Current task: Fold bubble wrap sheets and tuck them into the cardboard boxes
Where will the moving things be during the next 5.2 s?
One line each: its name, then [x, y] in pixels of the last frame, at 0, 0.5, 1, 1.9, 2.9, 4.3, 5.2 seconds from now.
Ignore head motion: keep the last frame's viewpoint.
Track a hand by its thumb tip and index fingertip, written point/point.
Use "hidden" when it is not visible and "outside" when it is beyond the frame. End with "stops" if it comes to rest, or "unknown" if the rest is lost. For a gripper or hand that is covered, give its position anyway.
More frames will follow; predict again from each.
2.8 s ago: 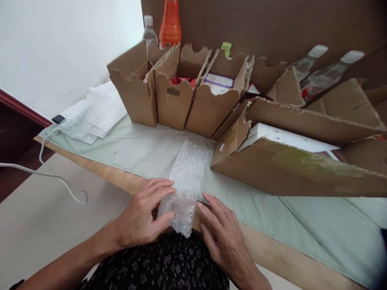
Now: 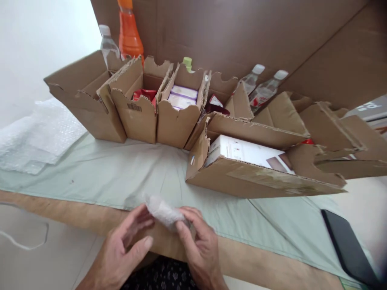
bubble wrap sheet: [162, 211] [198, 249] [292, 131] [220, 142] [174, 173] [249, 202] [271, 173]
cardboard box with white carton: [257, 161] [257, 161] [257, 161] [257, 161] [243, 193] [280, 193] [314, 174]
left hand: [145, 230]/[149, 206] [179, 251]/[201, 243] [180, 215]/[187, 205] [176, 222]/[188, 206] [181, 226]/[164, 184] [256, 288]/[259, 238] [264, 240]/[271, 201]
right hand: [178, 219]/[171, 212] [204, 255]/[199, 238] [306, 128]/[308, 146] [290, 139]/[273, 137] [279, 239]/[275, 210] [313, 173]/[285, 152] [312, 161]/[301, 160]

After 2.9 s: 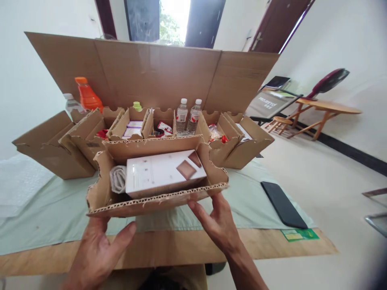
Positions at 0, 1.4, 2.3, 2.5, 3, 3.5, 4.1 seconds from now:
bubble wrap sheet: [118, 179] [184, 188] [192, 164] hidden hidden hidden hidden
cardboard box with white carton: [158, 177] [184, 177] [185, 160] [186, 149] [196, 122] stops
cardboard box with dark red pouch: [162, 125] [162, 125] [162, 125] [162, 125] [162, 125] [164, 142] [197, 159]
left hand: [133, 220]/[120, 193] [209, 257]/[192, 210] [205, 214]/[198, 183] [209, 193]/[200, 165] [194, 207]/[190, 177] [147, 225]/[152, 208] [139, 219]/[125, 191]
right hand: [194, 202]/[195, 186] [212, 157]/[205, 149] [223, 151]/[220, 152] [222, 153]/[220, 152] [209, 152]/[210, 139] [174, 150]/[171, 151] [257, 222]/[258, 201]

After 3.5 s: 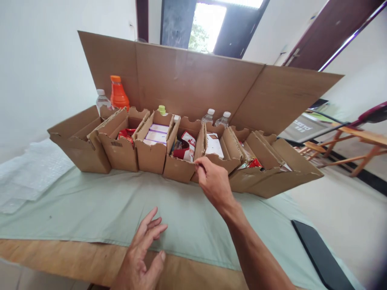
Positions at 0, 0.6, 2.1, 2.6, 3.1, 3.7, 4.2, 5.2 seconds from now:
bubble wrap sheet: hidden hidden [28, 165] [65, 205] [129, 275] [118, 246] [131, 233] [132, 231]
cardboard box with dark red pouch: [184, 151] [215, 175] stops
left hand: [157, 247]/[165, 227] [151, 238]/[140, 201] [45, 179]/[38, 173] unknown
right hand: [198, 165]/[193, 165] [304, 288]/[303, 255] unknown

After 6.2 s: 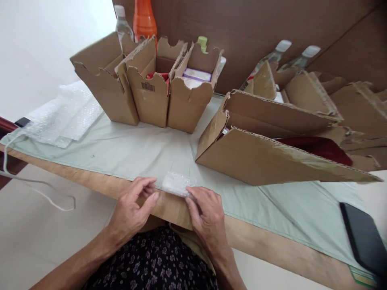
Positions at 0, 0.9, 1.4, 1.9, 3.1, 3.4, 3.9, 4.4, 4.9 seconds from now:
bubble wrap sheet: [175, 184] hidden hidden [271, 126] [268, 216] [270, 224] [240, 197] [274, 190] [252, 160]
cardboard box with dark red pouch: [275, 143] [275, 143] [274, 148] [273, 153] [230, 193] [259, 210] [236, 187] [262, 178] [264, 151]
left hand: [159, 192]/[160, 181] [213, 178]/[237, 145] unknown

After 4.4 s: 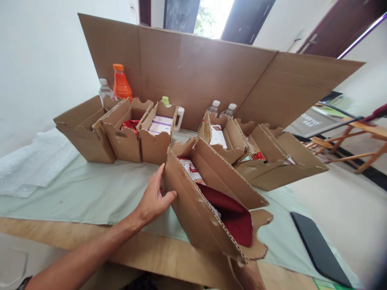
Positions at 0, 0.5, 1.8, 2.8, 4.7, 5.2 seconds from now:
bubble wrap sheet: [215, 211] [196, 188] [177, 136] [177, 136] hidden hidden
bubble wrap sheet: hidden hidden hidden hidden [30, 152] [36, 148]
cardboard box with dark red pouch: [212, 201] [207, 181] [191, 124] stops
left hand: [173, 191]/[165, 163] [181, 178]/[178, 159] [173, 182]/[164, 160] [166, 175]/[166, 166] [125, 219]/[128, 198] [131, 217]/[129, 197]
right hand: [221, 230]/[220, 218] [204, 221]/[211, 207] [182, 187]/[184, 167] [165, 147]/[162, 130] [129, 205]/[117, 204] [52, 169]/[43, 173]

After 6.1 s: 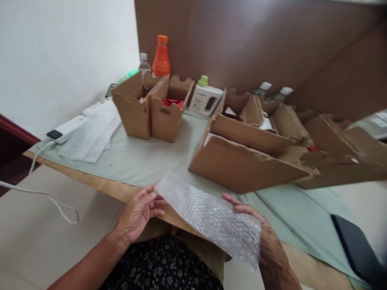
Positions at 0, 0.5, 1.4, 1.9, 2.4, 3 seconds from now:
bubble wrap sheet: [210, 217] [214, 219] [210, 216] [227, 227] [211, 216] [210, 216]
left hand: [157, 192]/[157, 186] [168, 213]/[162, 197] [180, 211]/[183, 209] [184, 195]/[182, 196] [179, 183]/[175, 175] [189, 222]/[197, 204]
right hand: [236, 213]/[231, 209] [276, 261]/[276, 243] [253, 249]/[244, 249] [294, 233]/[288, 230] [271, 210]/[265, 203] [249, 268]/[254, 242]

